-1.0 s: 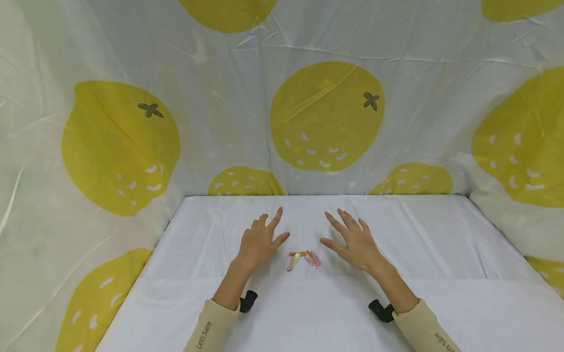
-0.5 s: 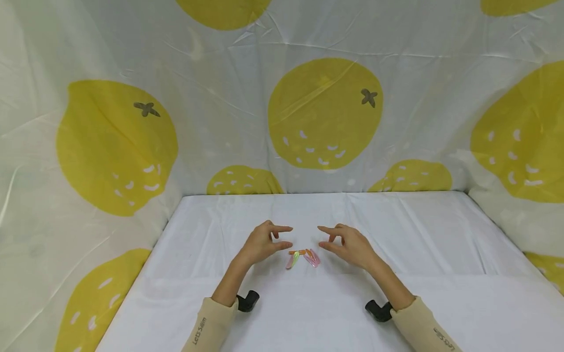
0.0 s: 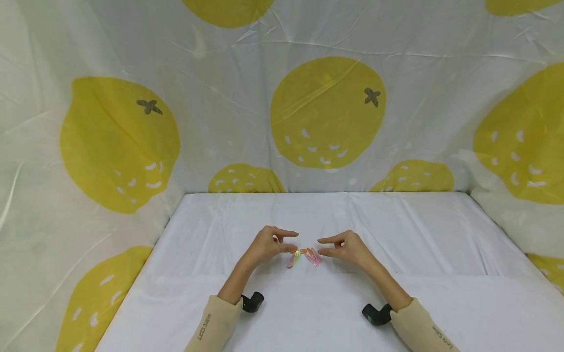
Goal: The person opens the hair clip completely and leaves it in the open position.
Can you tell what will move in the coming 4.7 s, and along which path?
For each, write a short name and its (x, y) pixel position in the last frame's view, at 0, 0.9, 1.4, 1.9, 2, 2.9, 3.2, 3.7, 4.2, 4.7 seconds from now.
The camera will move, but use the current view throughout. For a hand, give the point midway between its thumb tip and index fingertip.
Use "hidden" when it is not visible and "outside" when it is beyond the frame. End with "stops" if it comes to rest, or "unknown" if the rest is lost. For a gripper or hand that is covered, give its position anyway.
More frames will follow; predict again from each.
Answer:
pink snap hair clip: (315, 254) (312, 253) (310, 254) (307, 245) (307, 243) (307, 242) stops
left hand: (291, 244) (296, 251) (298, 254) (296, 245) (296, 243) (296, 243) (295, 241) stops

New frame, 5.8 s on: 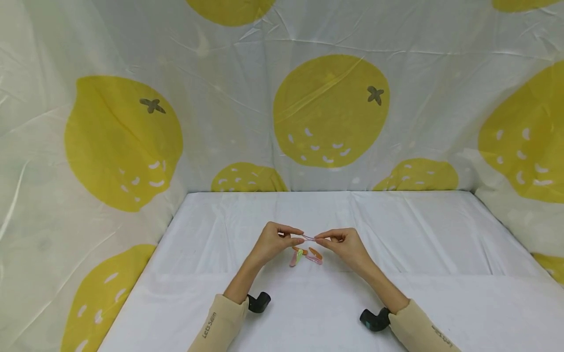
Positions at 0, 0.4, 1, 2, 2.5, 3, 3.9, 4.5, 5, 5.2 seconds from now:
pink snap hair clip: (309, 238) (308, 229) (305, 212) stops
left hand: (298, 239) (298, 230) (295, 213) (294, 214) (291, 213) (291, 228) (297, 250) (299, 256) (301, 256) (300, 251)
right hand: (310, 241) (309, 232) (306, 214) (306, 214) (309, 214) (314, 227) (311, 262) (313, 264) (311, 259) (310, 255)

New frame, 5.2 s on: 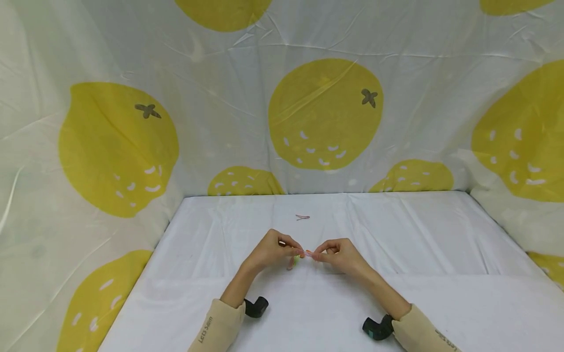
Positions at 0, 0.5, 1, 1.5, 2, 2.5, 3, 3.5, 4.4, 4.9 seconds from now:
pink snap hair clip: (308, 254) (307, 249) (308, 246) (307, 244) (308, 247) (307, 246) (309, 245) stops
right hand: (307, 258) (308, 252) (309, 251) (307, 248) stops

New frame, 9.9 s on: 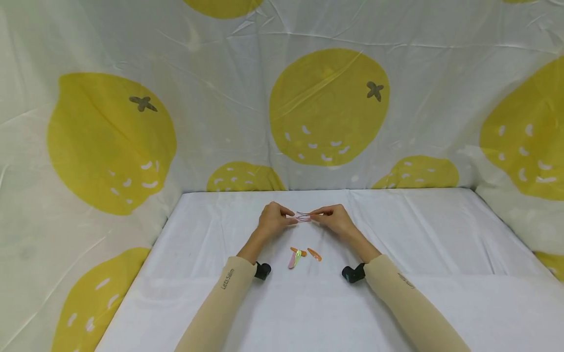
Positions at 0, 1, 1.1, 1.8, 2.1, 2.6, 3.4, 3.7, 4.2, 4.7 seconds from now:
orange snap hair clip: (315, 254) (312, 254) (313, 253) (310, 250) (309, 248) (308, 242) (308, 239) (309, 239) (306, 243) (309, 239)
left hand: (290, 219) (289, 240) (291, 242) (298, 247) (297, 248) (296, 241) stops
right hand: (305, 216) (312, 257) (311, 258) (309, 256) (308, 251) (308, 247) (308, 241) (306, 243) (303, 249) (307, 242)

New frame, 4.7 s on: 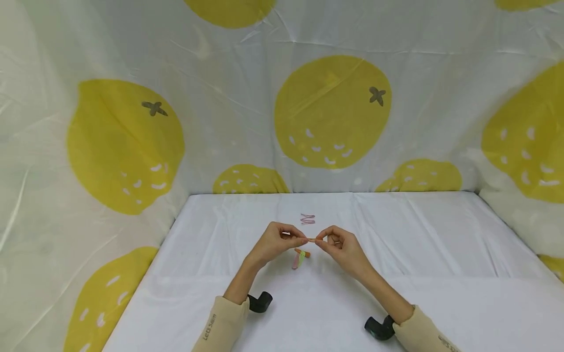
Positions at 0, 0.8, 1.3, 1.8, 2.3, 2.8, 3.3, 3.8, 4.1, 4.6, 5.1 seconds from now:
left hand: (301, 242) (304, 243) (301, 246) (305, 247) (306, 244) (307, 254) (308, 252) (308, 258) (303, 249) (302, 248) (297, 245)
right hand: (310, 243) (306, 255) (311, 249) (315, 250) (315, 247) (314, 242) (311, 246) (311, 245) (312, 246) (313, 246) (310, 241)

